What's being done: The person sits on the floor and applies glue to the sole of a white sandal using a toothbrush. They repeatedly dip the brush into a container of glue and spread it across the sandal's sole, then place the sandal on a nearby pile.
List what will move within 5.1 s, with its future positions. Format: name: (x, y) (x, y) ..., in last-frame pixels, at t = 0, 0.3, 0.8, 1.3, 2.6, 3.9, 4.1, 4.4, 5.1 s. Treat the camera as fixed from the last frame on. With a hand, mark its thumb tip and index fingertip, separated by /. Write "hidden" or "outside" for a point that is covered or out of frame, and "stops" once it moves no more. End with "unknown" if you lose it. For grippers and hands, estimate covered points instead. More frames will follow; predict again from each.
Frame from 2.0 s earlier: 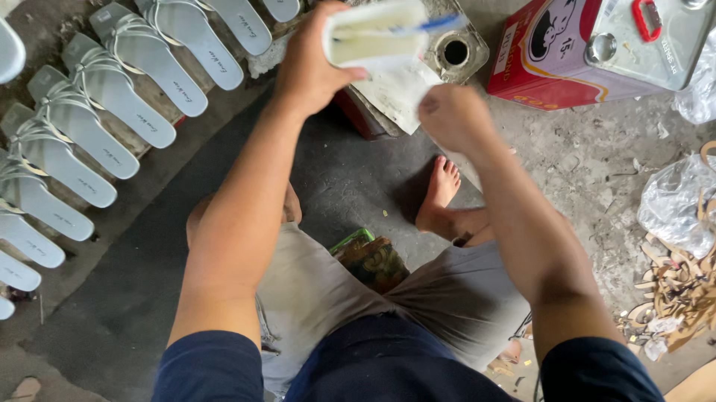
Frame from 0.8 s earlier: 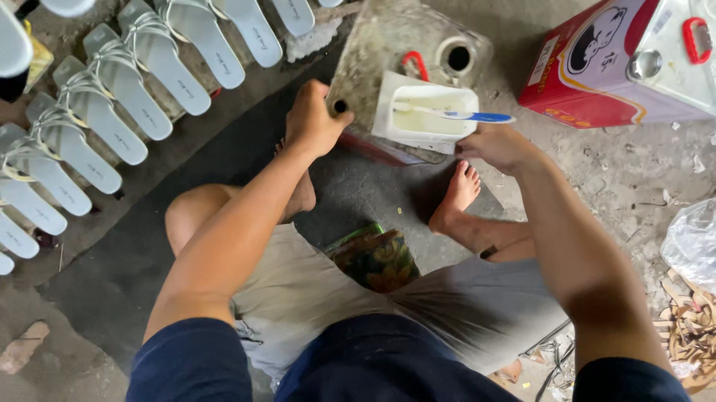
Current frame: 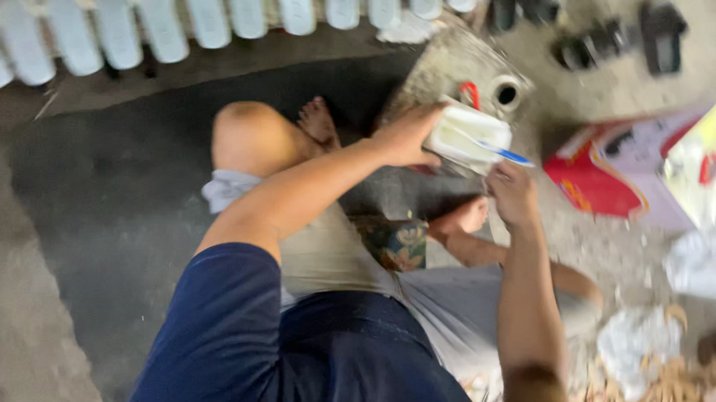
white plastic glue tub: (468, 136) (467, 143) (468, 147) (468, 148) (467, 148) (492, 148) stops
blue and white toothbrush: (490, 147) (490, 147) (493, 166) (513, 185) (491, 206) (531, 165) (533, 171) (524, 182) (529, 158)
left hand: (438, 164)/(449, 101) (440, 159)/(450, 113) (443, 162)/(453, 114) (440, 163)/(452, 115) (439, 164)/(448, 117) (437, 97)/(451, 46) (469, 11)/outside unknown
right hand: (488, 177)/(487, 179) (515, 191)/(525, 165) (501, 182)/(499, 172) (513, 216)/(512, 208) (494, 236)/(490, 232) (535, 197)/(527, 189) (526, 183)/(518, 181) (526, 204)/(521, 195) (528, 179)/(535, 167)

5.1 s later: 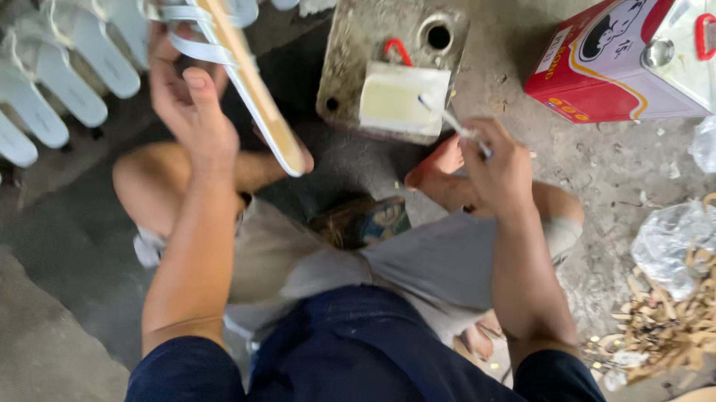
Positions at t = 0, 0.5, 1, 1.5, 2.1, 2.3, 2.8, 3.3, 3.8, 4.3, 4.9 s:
blue and white toothbrush: (453, 123) (425, 132) (456, 169) (413, 218) (376, 259) (375, 269) (383, 274) (387, 272) (375, 278) (381, 294) (383, 296)
white strappy sandal: (241, 73) (246, 249) (266, 282) (327, 232) (335, 257) (335, 248) (341, 240) (339, 241) (342, 255) (350, 287) (349, 289)
left hand: (197, 78)/(196, 41) (233, 223)/(256, 196) (205, 286)/(256, 233) (323, 281)/(301, 200) (350, 305)/(311, 224) (359, 298)/(309, 256) (358, 286)/(330, 283) (361, 290)/(333, 286) (360, 305)/(328, 288) (360, 338)/(324, 276) (356, 355)/(332, 248)
right hand: (465, 141)/(469, 125) (439, 138)/(436, 129) (466, 189)/(467, 177) (424, 240)/(424, 226) (387, 277)/(384, 264) (389, 287)/(386, 274) (395, 287)/(394, 276) (398, 283)/(399, 274) (382, 288)/(382, 279) (388, 294)/(389, 287) (386, 298)/(389, 291)

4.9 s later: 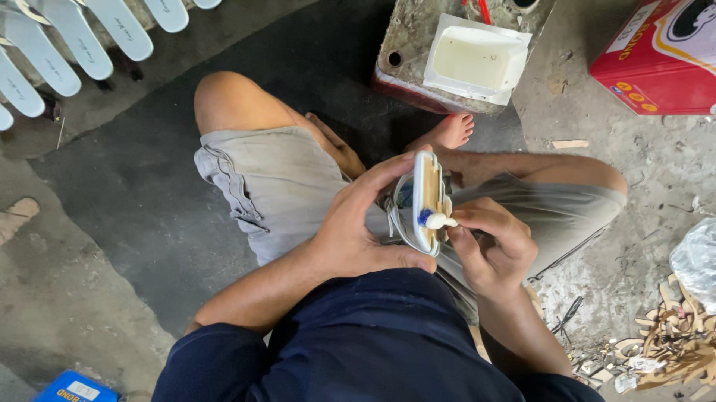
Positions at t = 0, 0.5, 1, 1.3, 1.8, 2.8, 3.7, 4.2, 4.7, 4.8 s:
blue and white toothbrush: (450, 221) (457, 199) (449, 215) (449, 226) (450, 231) (488, 87) (443, 195) (448, 203) (447, 215) (445, 216)
white strappy sandal: (426, 201) (427, 216) (421, 233) (413, 231) (409, 226) (392, 238) (415, 225) (408, 224) (408, 212) (406, 210)
left hand: (426, 270)/(413, 157) (410, 259)/(414, 162) (387, 219)/(411, 137) (381, 201)/(403, 137) (380, 207)/(401, 133) (353, 198)/(397, 161) (390, 199)/(397, 141) (388, 200)/(389, 138) (381, 191)/(378, 126) (377, 187)/(373, 122)
right hand: (452, 224)/(459, 215) (463, 206)/(472, 197) (454, 214)/(464, 208) (462, 221)/(467, 212) (464, 225)/(471, 219) (501, 101)/(506, 96) (454, 203)/(457, 194) (460, 208)/(465, 199) (450, 217)/(458, 209) (451, 218)/(459, 211)

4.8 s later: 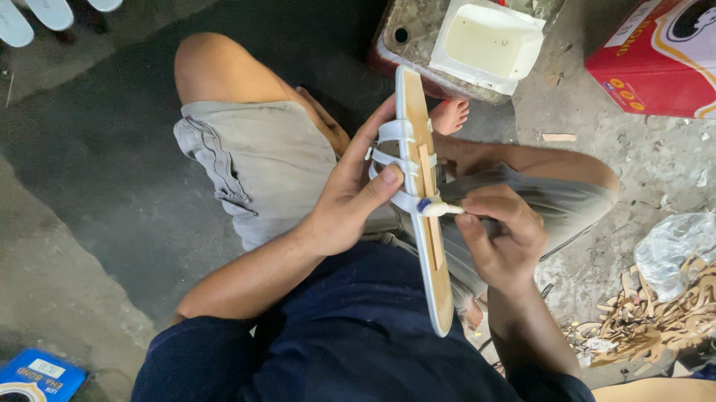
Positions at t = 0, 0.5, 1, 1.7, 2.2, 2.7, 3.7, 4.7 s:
blue and white toothbrush: (456, 210) (456, 219) (453, 237) (515, 262) (529, 74) (543, 95) (450, 211) (517, 127)
white strappy sandal: (422, 201) (414, 198) (413, 196) (433, 159) (410, 110) (378, 137) (407, 151) (446, 184)
left hand: (396, 174)/(394, 103) (391, 176)/(390, 104) (381, 163)/(383, 101) (384, 146)/(354, 75) (413, 173)/(385, 96) (387, 160)/(358, 106) (404, 150)/(401, 130) (422, 224)/(452, 157)
right hand: (461, 213)/(471, 207) (469, 217)/(475, 207) (462, 232)/(470, 223) (464, 213)/(493, 212) (536, 105)/(540, 97) (543, 97)/(543, 91) (455, 218)/(458, 208) (519, 144)/(527, 133)

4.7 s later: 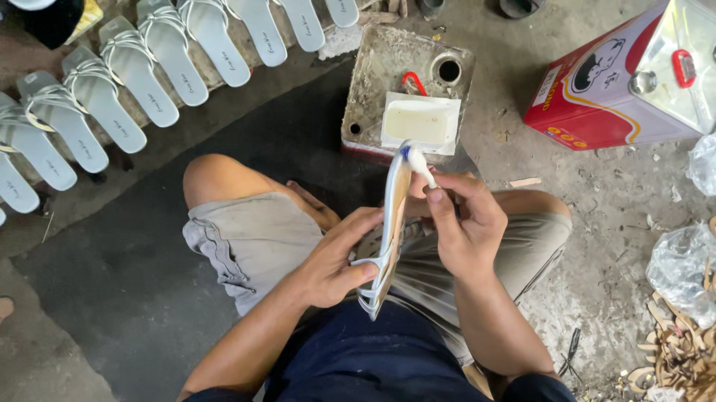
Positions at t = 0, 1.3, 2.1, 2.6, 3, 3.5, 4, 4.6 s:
blue and white toothbrush: (428, 179) (404, 241) (405, 258) (415, 234) (405, 211) (424, 121) (418, 226) (409, 245)
white strappy sandal: (388, 232) (368, 219) (359, 200) (379, 236) (366, 225) (345, 192) (360, 184) (368, 192)
left hand: (376, 268)/(388, 211) (354, 252)/(359, 181) (349, 239)/(348, 173) (360, 264)/(374, 201) (333, 235)/(369, 194) (321, 201)/(344, 197) (348, 238)/(351, 217) (365, 256)/(364, 233)
right hand: (434, 190)/(437, 181) (408, 238)/(413, 231) (413, 251)/(415, 242) (423, 232)/(424, 224) (426, 216)/(427, 208) (438, 122)/(439, 119) (427, 229)/(424, 218) (418, 244)/(418, 238)

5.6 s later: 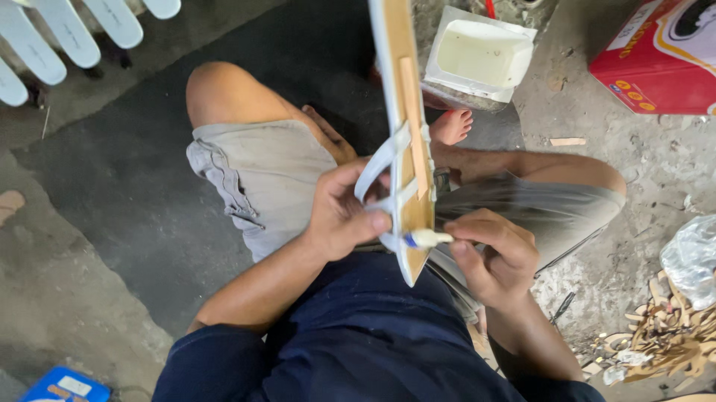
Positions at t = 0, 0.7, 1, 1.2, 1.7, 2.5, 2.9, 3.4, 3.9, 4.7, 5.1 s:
blue and white toothbrush: (443, 238) (588, 181) (492, 124) (527, 126) (633, 137) (681, 139) (701, 168) (671, 168) (661, 182) (645, 42) (535, 22)
white strappy sandal: (405, 128) (351, 110) (375, 177) (386, 190) (445, 170) (434, 24) outside hidden hidden hidden hidden
white strappy sandal: hidden hidden hidden hidden hidden hidden hidden hidden hidden outside (372, 150)
left hand: (384, 220)/(391, 184) (403, 213)/(393, 196) (440, 228)/(445, 192) (439, 231)/(444, 179) (431, 220)/(448, 195) (402, 104)/outside outside unknown
right hand: (455, 235)/(456, 225) (548, 195)/(516, 198) (478, 166)/(449, 144) (491, 154)/(470, 136) (508, 170)/(543, 157) (593, 130)/(608, 144) (629, 150)/(637, 169) (611, 167)/(625, 175) (598, 180)/(614, 184) (624, 59)/(628, 53) (554, 46)/(552, 34)

